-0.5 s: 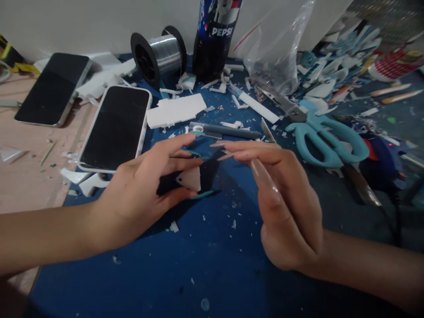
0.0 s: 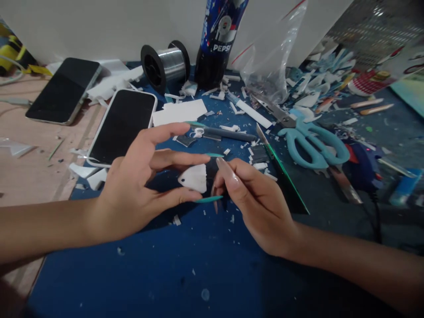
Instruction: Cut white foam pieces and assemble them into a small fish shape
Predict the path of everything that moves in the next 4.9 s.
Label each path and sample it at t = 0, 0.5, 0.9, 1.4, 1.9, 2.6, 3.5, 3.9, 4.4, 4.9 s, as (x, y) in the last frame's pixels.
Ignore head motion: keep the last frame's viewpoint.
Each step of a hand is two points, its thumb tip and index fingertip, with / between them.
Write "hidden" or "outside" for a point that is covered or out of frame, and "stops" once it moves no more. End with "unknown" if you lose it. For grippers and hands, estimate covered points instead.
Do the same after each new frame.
white triangular foam fish head: (194, 178) (195, 180) (195, 179) (194, 179) (195, 181) (203, 199) (204, 205) (204, 206) (206, 187) (202, 197)
left hand: (205, 188)/(208, 157) (205, 186)/(208, 146) (208, 189)/(205, 160) (206, 189)/(213, 149) (208, 193)/(206, 157) (211, 219)/(210, 149) unknown
right hand: (223, 169)/(221, 195) (217, 171)/(221, 195) (215, 173)/(221, 195) (215, 172)/(221, 196) (218, 171)/(222, 193) (201, 180)/(213, 196) (210, 177)/(225, 201) (211, 175)/(229, 203) (217, 164)/(235, 195) (206, 174)/(224, 198)

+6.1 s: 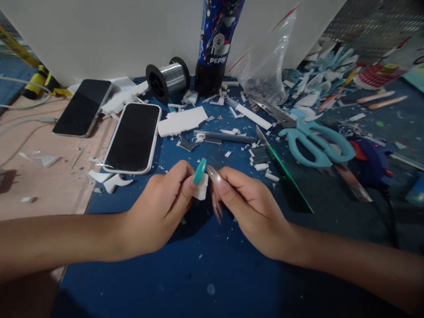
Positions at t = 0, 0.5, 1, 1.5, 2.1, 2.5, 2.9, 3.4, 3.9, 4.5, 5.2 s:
right hand: (211, 175)/(221, 210) (211, 176)/(220, 210) (212, 179)/(224, 212) (211, 178)/(223, 211) (211, 179)/(228, 211) (210, 179)/(224, 211) (210, 178)/(222, 211) (210, 180)/(222, 212) (210, 181)/(219, 213) (211, 177)/(213, 199) (209, 179)/(212, 199)

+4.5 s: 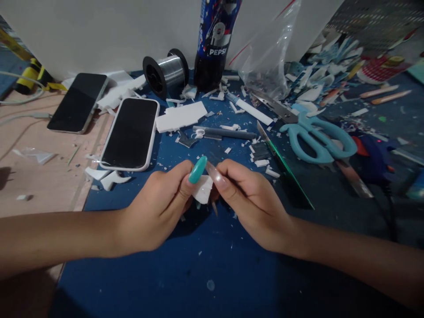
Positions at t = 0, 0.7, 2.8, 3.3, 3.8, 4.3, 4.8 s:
white triangular foam fish head: (202, 189) (203, 187) hidden hidden hidden (184, 159) (188, 163)

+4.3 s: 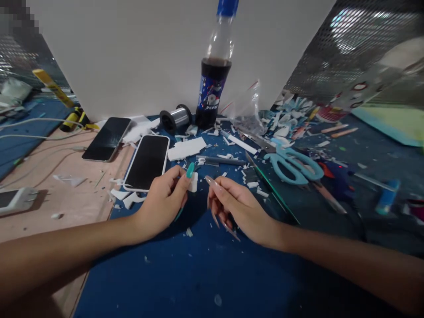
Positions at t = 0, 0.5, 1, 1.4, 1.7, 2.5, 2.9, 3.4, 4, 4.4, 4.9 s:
white triangular foam fish head: (191, 182) (194, 185) (195, 186) (193, 185) (193, 185) (193, 184) (194, 184) (195, 183) (199, 187) (203, 195) (202, 193)
left hand: (192, 175)/(185, 191) (193, 178)/(186, 194) (192, 178)/(185, 195) (192, 176)/(185, 193) (192, 176)/(186, 192) (191, 175)/(186, 192) (191, 175)/(185, 192) (192, 173)/(187, 197) (193, 177)/(191, 197) (198, 184)/(198, 197) (182, 187)/(179, 177)
right hand: (211, 181)/(213, 201) (214, 182)/(218, 200) (215, 179)/(220, 200) (213, 183)/(222, 202) (212, 185)/(223, 205) (210, 186)/(223, 203) (212, 181)/(220, 202) (216, 176)/(214, 187) (208, 205)/(217, 163) (204, 205)/(206, 178) (207, 197)/(200, 179)

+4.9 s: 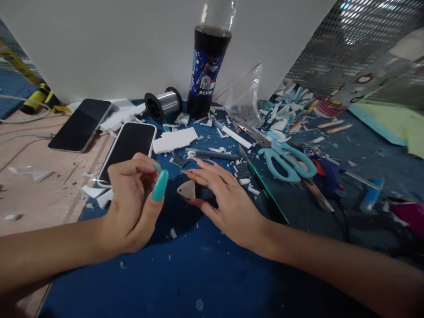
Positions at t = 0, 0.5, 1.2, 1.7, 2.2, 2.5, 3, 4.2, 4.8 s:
left hand: (160, 187)/(157, 175) (169, 194)/(170, 185) (169, 198)/(173, 192) (170, 204)/(177, 195) (170, 211)/(177, 198) (170, 209)/(178, 197) (170, 208)/(178, 198) (173, 206)/(181, 202) (175, 207)/(182, 205)
right hand: (194, 194)/(186, 175) (189, 200)/(186, 170) (252, 187)/(272, 172) (241, 187)/(261, 175) (242, 187)/(260, 175) (242, 188)/(252, 176) (242, 190)/(247, 175) (241, 191)/(246, 174) (231, 179)/(234, 173)

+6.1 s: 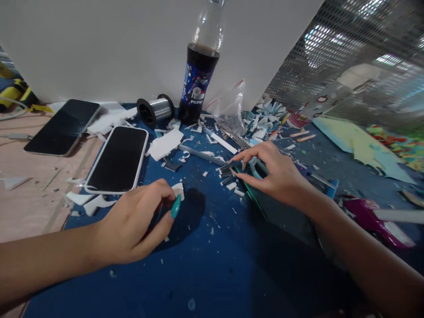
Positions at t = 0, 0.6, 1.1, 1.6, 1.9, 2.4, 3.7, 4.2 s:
small foam strip with dark face: (227, 167) (229, 182) (228, 181) (216, 188) (181, 197) (172, 191) (171, 182) (173, 183)
dark blue hot glue gun: (299, 170) (299, 170) (299, 170) (299, 170) (299, 170) (299, 170) (305, 167) (253, 165)
left hand: (168, 208)/(175, 207) (167, 206)/(174, 205) (167, 205)/(174, 204) (177, 203)/(173, 167) (183, 213)/(185, 160) (181, 209)/(184, 176) (176, 191)/(174, 170) (177, 192)/(176, 172)
right hand: (238, 171)/(239, 164) (245, 191)/(242, 181) (244, 190)/(240, 181) (234, 191)/(235, 190) (204, 193)/(199, 196) (190, 197)/(195, 203) (295, 161)/(305, 181) (232, 177)/(253, 180)

